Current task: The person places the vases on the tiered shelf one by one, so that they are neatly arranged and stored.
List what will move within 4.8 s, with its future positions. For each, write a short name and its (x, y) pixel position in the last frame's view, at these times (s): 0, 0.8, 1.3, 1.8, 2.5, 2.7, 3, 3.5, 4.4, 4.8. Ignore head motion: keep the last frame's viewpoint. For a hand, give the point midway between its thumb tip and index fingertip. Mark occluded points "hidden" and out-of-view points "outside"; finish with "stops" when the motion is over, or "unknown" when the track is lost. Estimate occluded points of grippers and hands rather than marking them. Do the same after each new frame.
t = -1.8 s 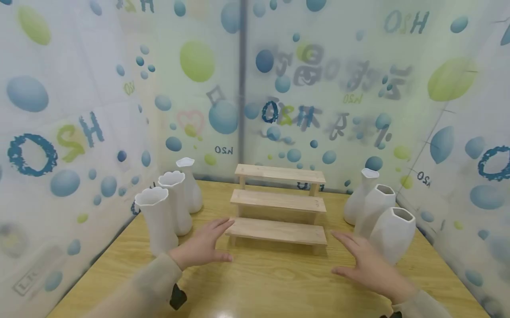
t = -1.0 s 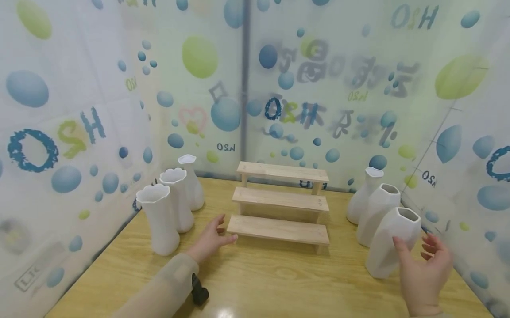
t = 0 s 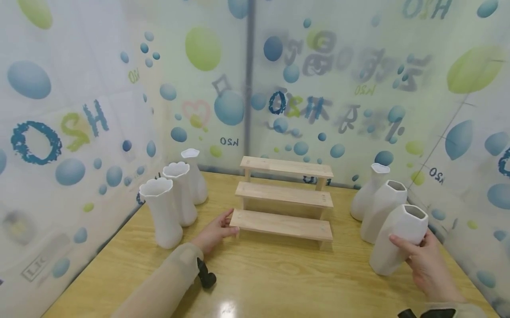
white faceted vase: (398, 238) (397, 238) (392, 229) (366, 211) (340, 200) (336, 200) (328, 199) (317, 198) (303, 196) (300, 196)
right hand: (395, 226) (394, 228) (389, 220) (362, 203) (338, 194) (333, 192) (325, 191) (315, 189) (301, 188) (297, 188)

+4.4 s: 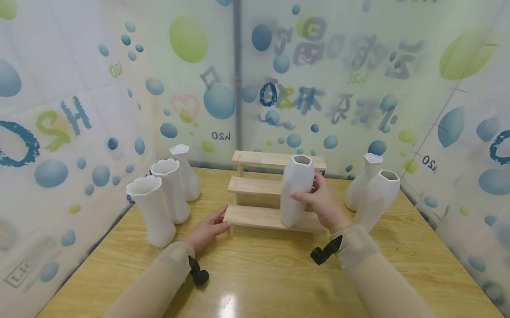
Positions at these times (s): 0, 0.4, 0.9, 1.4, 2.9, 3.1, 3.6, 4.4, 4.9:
left hand: (226, 213) (225, 213) (226, 213) (226, 213) (225, 214) (225, 214) (223, 212) (196, 199) (151, 202)
right hand: (293, 182) (290, 182) (289, 182) (298, 191) (315, 220) stops

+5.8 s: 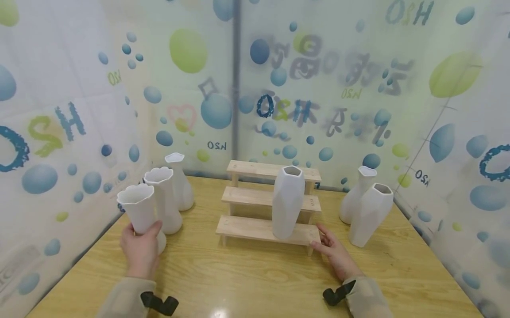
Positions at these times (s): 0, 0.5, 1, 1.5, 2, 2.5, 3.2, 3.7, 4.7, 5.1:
white scalloped-rim vase: (143, 219) (144, 220) (149, 219) (164, 212) (189, 205) (210, 201) (229, 199) (240, 198) (250, 197) (254, 198)
left hand: (143, 220) (147, 221) (151, 220) (170, 213) (192, 206) (213, 203) (231, 202) (242, 201) (251, 199) (254, 199)

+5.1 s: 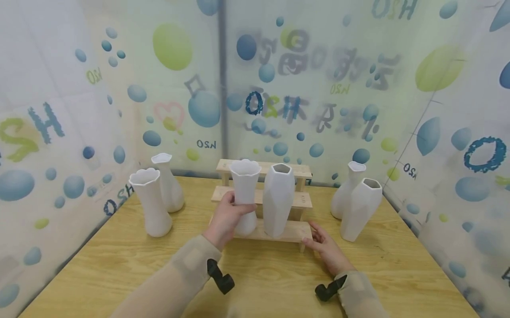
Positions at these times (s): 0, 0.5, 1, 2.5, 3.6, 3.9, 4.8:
left hand: (245, 198) (249, 199) (251, 200) (167, 208) (151, 205) stops

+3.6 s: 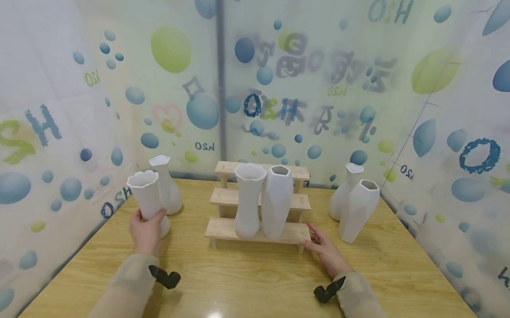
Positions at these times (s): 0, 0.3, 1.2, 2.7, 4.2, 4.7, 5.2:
white scalloped-rim vase: (150, 204) (149, 204) (150, 204) (173, 189) (206, 170) (215, 169) (222, 168)
left hand: (149, 207) (149, 207) (150, 207) (174, 193) (206, 177) (215, 174) (223, 173)

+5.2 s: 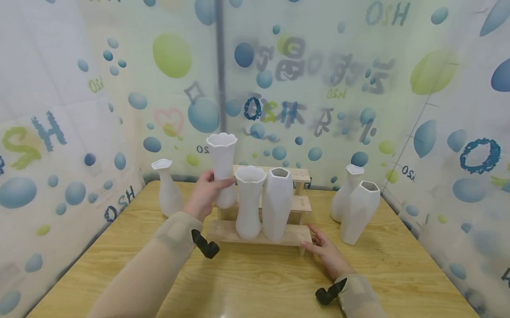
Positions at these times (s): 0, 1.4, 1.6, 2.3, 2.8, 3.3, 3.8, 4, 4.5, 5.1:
white scalloped-rim vase: (223, 170) (236, 166) stops
left hand: (223, 175) (233, 173) (234, 173) (233, 173) (215, 179) (202, 206) (209, 223) (210, 226) stops

